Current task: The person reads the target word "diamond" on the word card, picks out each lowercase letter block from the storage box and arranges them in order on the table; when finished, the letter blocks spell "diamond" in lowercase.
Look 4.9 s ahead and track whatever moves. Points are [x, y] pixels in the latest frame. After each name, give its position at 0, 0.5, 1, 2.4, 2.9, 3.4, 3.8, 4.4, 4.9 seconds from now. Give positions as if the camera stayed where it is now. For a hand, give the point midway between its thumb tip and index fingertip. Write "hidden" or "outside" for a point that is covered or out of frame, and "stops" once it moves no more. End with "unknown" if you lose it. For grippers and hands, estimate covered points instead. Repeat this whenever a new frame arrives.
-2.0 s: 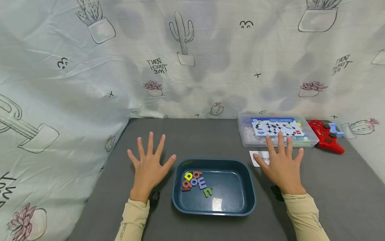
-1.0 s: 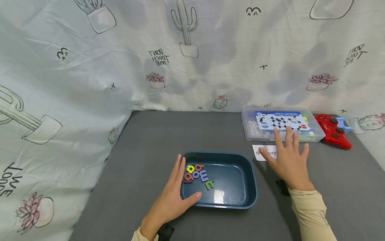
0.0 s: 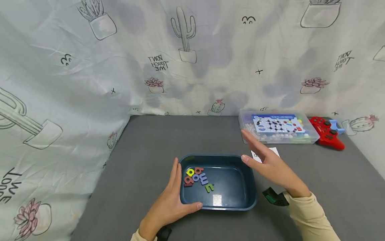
red-brown letter d block: [199, 171] [199, 171] [199, 171] [197, 173] [196, 174] [195, 175] [199, 172] [219, 158] [237, 152]
right hand: [240, 144] [215, 157] [199, 170] [193, 176] [192, 178] [192, 177] [197, 172] [218, 157] [237, 151]

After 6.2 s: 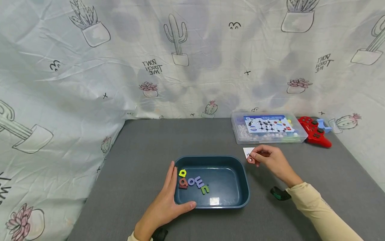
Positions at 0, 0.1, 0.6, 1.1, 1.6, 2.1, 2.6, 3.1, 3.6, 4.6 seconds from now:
red-brown letter d block: [250, 160] [252, 161] [253, 165] [252, 169] stops
right hand: [250, 156] [250, 157] [252, 163] [251, 168] [250, 167] [249, 168] [250, 162] [240, 141] [211, 147] [183, 173]

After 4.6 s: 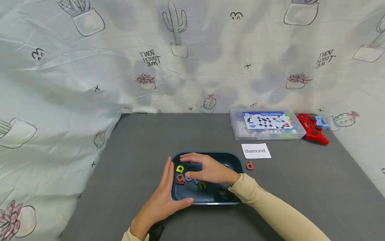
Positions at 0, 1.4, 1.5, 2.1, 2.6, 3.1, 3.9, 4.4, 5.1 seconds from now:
red-brown letter i block: [180, 183] hidden hidden [185, 180] [195, 171] [202, 166] [214, 159] [221, 160] [240, 157]
right hand: [181, 168] [175, 187] [176, 187] [181, 181] [191, 172] [198, 165] [212, 156] [217, 159] [236, 158]

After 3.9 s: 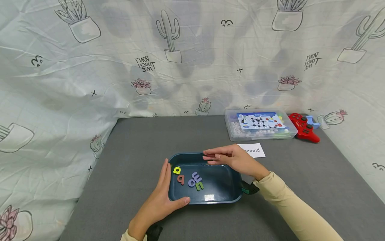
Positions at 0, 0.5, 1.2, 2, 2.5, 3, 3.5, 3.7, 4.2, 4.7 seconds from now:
red-brown letter i block: [209, 159] [216, 160] [234, 155] [250, 159] [251, 163] stops
right hand: [207, 156] [212, 158] [230, 157] [248, 161] [250, 166] [249, 166] [248, 165] [248, 165] [245, 166] [249, 165]

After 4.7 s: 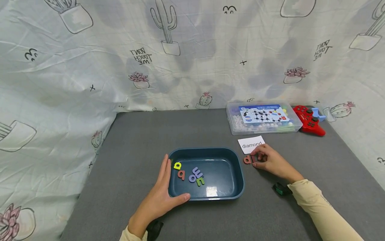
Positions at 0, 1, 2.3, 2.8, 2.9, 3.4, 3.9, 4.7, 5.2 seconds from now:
yellow letter a block: [177, 165] [177, 165] [177, 165] [177, 165] [177, 165] [177, 167] [181, 169] [186, 172] [193, 170]
right hand: [251, 162] [243, 138] [183, 164] [178, 166] [178, 166] [173, 172] [178, 175] [180, 178] [184, 175]

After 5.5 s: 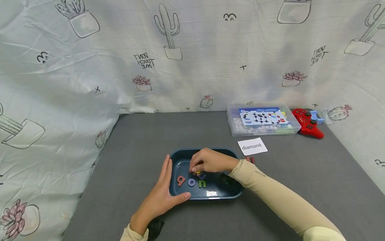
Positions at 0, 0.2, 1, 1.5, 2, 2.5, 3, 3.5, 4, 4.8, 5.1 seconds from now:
yellow letter a block: [198, 172] [198, 164] [212, 161] [224, 156] [237, 154] [251, 156] [260, 158] stops
right hand: [189, 173] [191, 169] [208, 164] [221, 159] [235, 155] [249, 157] [259, 159] [258, 161] [258, 162] [255, 147] [247, 141]

